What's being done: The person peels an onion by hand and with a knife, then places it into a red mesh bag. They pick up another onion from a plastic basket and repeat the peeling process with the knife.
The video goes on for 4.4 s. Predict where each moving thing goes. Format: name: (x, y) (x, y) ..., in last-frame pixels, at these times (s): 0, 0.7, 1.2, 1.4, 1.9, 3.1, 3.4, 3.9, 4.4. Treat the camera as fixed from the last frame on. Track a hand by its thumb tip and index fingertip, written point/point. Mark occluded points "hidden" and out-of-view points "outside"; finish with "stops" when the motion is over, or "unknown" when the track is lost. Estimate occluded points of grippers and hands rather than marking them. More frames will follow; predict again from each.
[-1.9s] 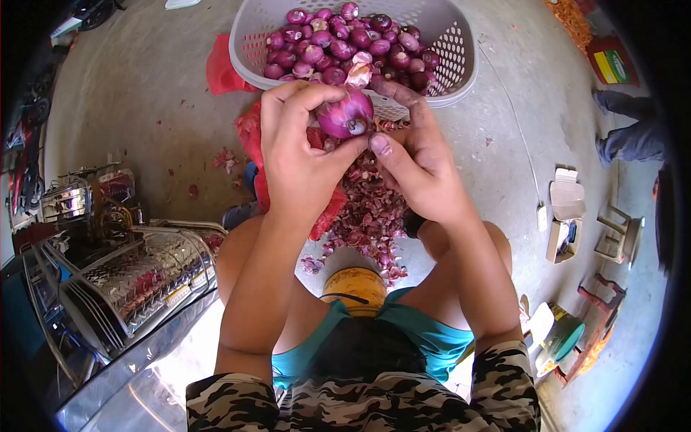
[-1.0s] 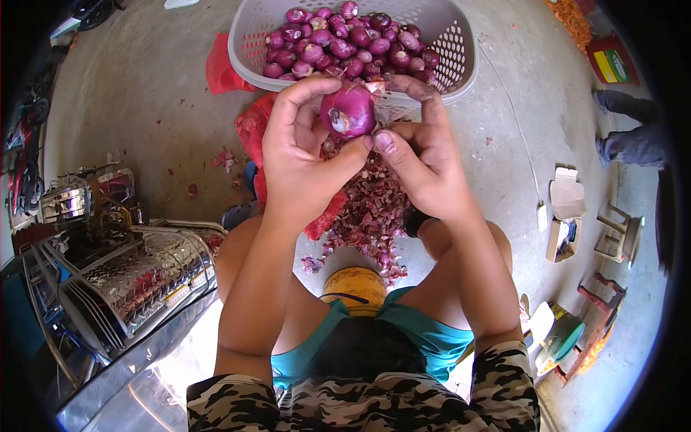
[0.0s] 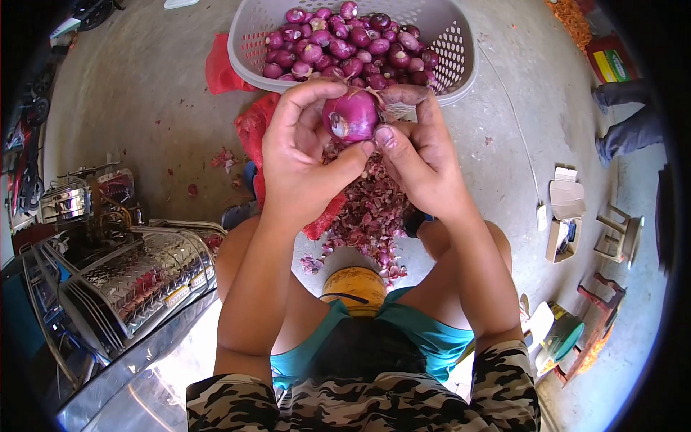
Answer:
red onion: (351, 116) (351, 115) (343, 115) (326, 107) (350, 127) (348, 131) (350, 131) (348, 132) (356, 128)
blue-handled knife: hidden hidden (416, 178) (373, 131) (385, 132) (389, 149) (391, 148) (393, 145) (419, 163)
left hand: (368, 146)/(337, 86) (366, 147)/(341, 89) (355, 149)/(325, 80) (338, 138)/(302, 66) (352, 156)/(352, 78) (361, 156)/(357, 85) (359, 158)/(358, 86) (359, 158)/(358, 86) (359, 159)/(353, 76)
right hand: (376, 132)/(381, 95) (378, 135)/(382, 96) (401, 115)/(396, 93) (383, 133)/(386, 97) (377, 145)/(383, 94) (370, 158)/(378, 112) (373, 157)/(376, 114) (372, 151)/(377, 111) (392, 127)/(390, 101)

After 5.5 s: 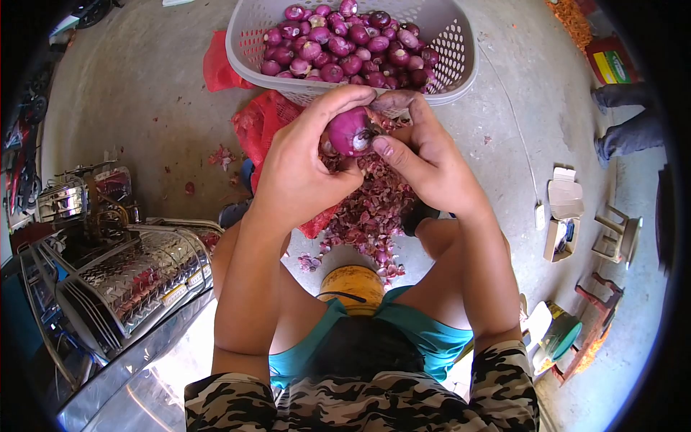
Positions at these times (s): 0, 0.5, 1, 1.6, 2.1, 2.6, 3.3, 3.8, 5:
red onion: (349, 131) (350, 131) (350, 131) (347, 127) (348, 125) (352, 129) (359, 136) (366, 140) (360, 136)
blue-handled knife: (378, 133) (388, 144) (382, 134) (377, 130) (376, 130) (385, 119) (392, 128) (429, 183) (422, 178)
left hand: (359, 159)/(365, 88) (359, 156)/(361, 84) (357, 158)/(362, 89) (357, 151)/(361, 88) (356, 152)/(358, 82) (352, 156)/(358, 90) (356, 165)/(366, 105) (362, 171)/(368, 124) (359, 164)/(375, 123)
right hand: (377, 142)/(376, 106) (374, 152)/(377, 106) (375, 147)/(378, 105) (370, 145)/(380, 101) (372, 142)/(379, 106) (381, 131)/(382, 109) (387, 137)/(387, 105) (400, 118)/(394, 108) (388, 131)/(385, 105)

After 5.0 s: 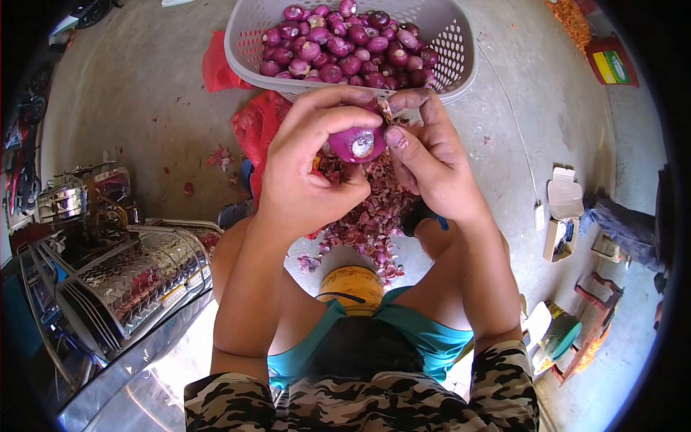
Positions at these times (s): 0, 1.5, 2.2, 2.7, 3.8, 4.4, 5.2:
red onion: (358, 136) (349, 130) (352, 131) (354, 133) (349, 130) (336, 128) (337, 128)
blue-handled knife: (421, 178) (385, 139) (390, 137) (420, 178) (385, 136) (420, 186) (372, 130)
left hand: (358, 165)/(373, 124) (355, 159)/(352, 101) (355, 157)/(357, 108) (359, 165)/(359, 114) (348, 161)/(347, 116) (333, 164)/(317, 113) (341, 161)/(326, 96)
right hand: (387, 131)/(384, 105) (381, 147)/(384, 104) (387, 142)/(388, 99) (390, 133)/(384, 100) (381, 147)/(379, 110) (395, 129)/(390, 110) (367, 141)/(374, 103)

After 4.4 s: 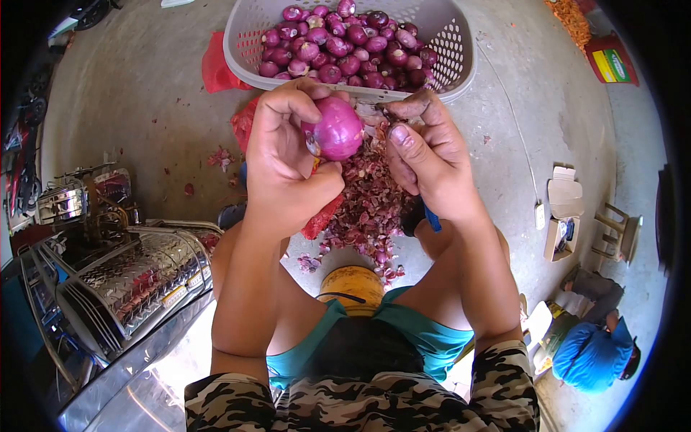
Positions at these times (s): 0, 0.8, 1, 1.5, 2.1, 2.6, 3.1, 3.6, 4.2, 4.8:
blue-handled knife: (419, 186) (371, 130) (393, 167) (361, 138) (359, 146) (361, 146) (359, 142) (374, 145) (375, 158) (376, 149)
left hand: (331, 164)/(315, 113) (339, 161)/(323, 96) (334, 160)/(320, 91) (338, 162)/(313, 98) (331, 164)/(311, 97) (322, 157)/(305, 94) (326, 161)/(306, 97) (331, 161)/(315, 99) (331, 158)/(312, 98) (336, 159)/(320, 101)
right hand: (393, 128)/(388, 110) (366, 141)/(372, 103) (382, 138)/(382, 100) (356, 148)/(363, 114) (354, 157)/(358, 108) (352, 157)/(366, 110) (350, 156)/(360, 113) (354, 153)/(372, 107) (348, 161)/(365, 110) (351, 154)/(368, 109)

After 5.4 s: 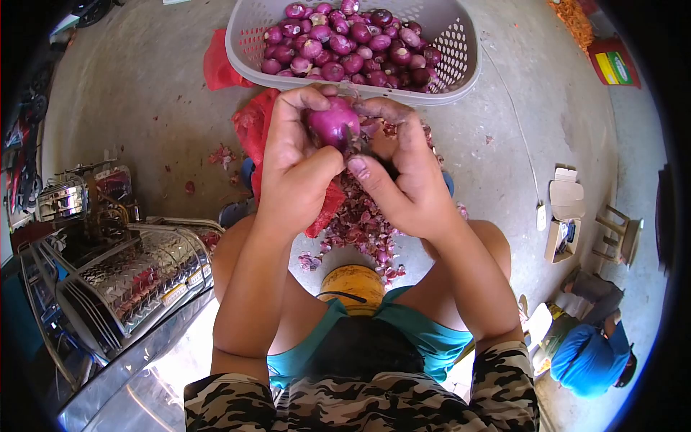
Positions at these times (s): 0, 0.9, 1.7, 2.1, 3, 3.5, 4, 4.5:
red onion: (333, 124) (330, 132) (325, 125) (318, 121) (319, 124) (318, 122) (324, 130) (320, 129)
blue-handled knife: (378, 160) (383, 183) (356, 154) (356, 175) (355, 169) (357, 162) (372, 132) (371, 159)
left hand: (339, 157)/(322, 99) (348, 168)/(315, 106) (318, 156)/(303, 96) (307, 136)/(302, 90) (306, 133)/(308, 98) (303, 133)/(310, 99) (300, 131)/(311, 93) (300, 137)/(304, 98)
right hand: (354, 158)/(369, 109) (357, 144)/(359, 121) (351, 165)/(355, 102) (337, 187)/(348, 111) (333, 182)/(349, 106) (335, 174)/(346, 136) (365, 141)/(374, 109) (349, 165)/(361, 90)

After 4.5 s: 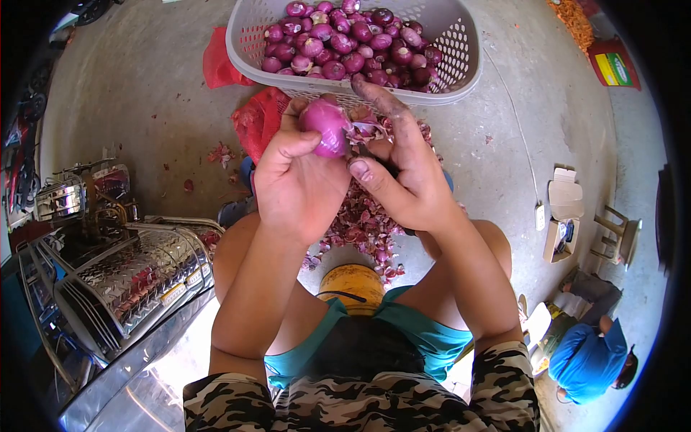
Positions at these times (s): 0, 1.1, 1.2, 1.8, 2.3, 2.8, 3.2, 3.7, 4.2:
red onion: (325, 127) (329, 147) (329, 147) (333, 142) (332, 138) (332, 54) hidden hidden hidden
blue-handled knife: (376, 159) (376, 159) (376, 159) (376, 166) (366, 146) (389, 146) (389, 145) (367, 131) (314, 161)
red mesh bag: (265, 135) (265, 135) (265, 135) (265, 135) (265, 135) (265, 135) (265, 135) (265, 135) (284, 166)
left hand: (305, 135)/(309, 96) (301, 154)/(321, 115) (303, 153)/(323, 113) (311, 157)/(311, 105) (307, 143)/(314, 107) (318, 46)/(307, 39) (381, 114)/(378, 96) (319, 99)/(311, 85) (267, 200)/(265, 183)
right hand: (354, 164)/(366, 89) (354, 169)/(361, 130) (355, 167)/(360, 133) (357, 151)/(355, 132) (359, 151)/(358, 126) (391, 165)/(396, 101) (386, 160)/(393, 88) (370, 155)/(390, 140) (320, 186)/(339, 158)

